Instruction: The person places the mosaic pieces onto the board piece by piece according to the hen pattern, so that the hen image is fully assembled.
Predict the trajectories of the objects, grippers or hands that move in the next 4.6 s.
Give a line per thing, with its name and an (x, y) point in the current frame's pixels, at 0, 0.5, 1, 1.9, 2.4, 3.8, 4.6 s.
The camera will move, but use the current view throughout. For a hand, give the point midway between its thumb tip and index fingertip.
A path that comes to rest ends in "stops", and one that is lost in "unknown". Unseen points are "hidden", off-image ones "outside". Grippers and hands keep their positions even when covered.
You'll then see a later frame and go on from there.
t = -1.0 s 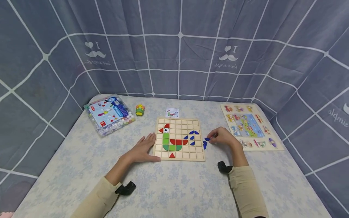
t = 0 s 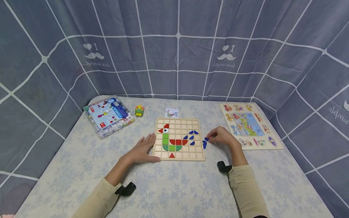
blue half-round mosaic piece: (207, 139) (207, 139) (201, 137) (197, 138) stops
right hand: (206, 140) (206, 140) (200, 138) (196, 139) (195, 139) (202, 141) (207, 143)

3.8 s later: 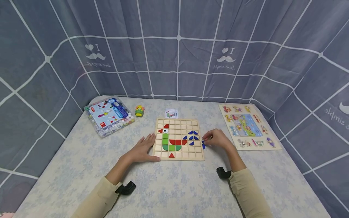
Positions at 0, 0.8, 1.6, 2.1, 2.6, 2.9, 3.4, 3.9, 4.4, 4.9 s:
right hand: (202, 142) (206, 144) (209, 146) (209, 145) (205, 144) (200, 145) (197, 144) (196, 145) (196, 145) (201, 144)

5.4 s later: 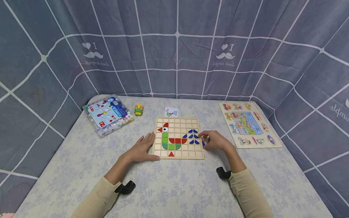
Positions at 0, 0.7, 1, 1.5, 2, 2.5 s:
blue half-round mosaic piece: (204, 144) (206, 145) (206, 145) (206, 146) (200, 148) (198, 148)
right hand: (200, 143) (206, 147) (206, 147) (206, 148) (200, 150) (198, 150)

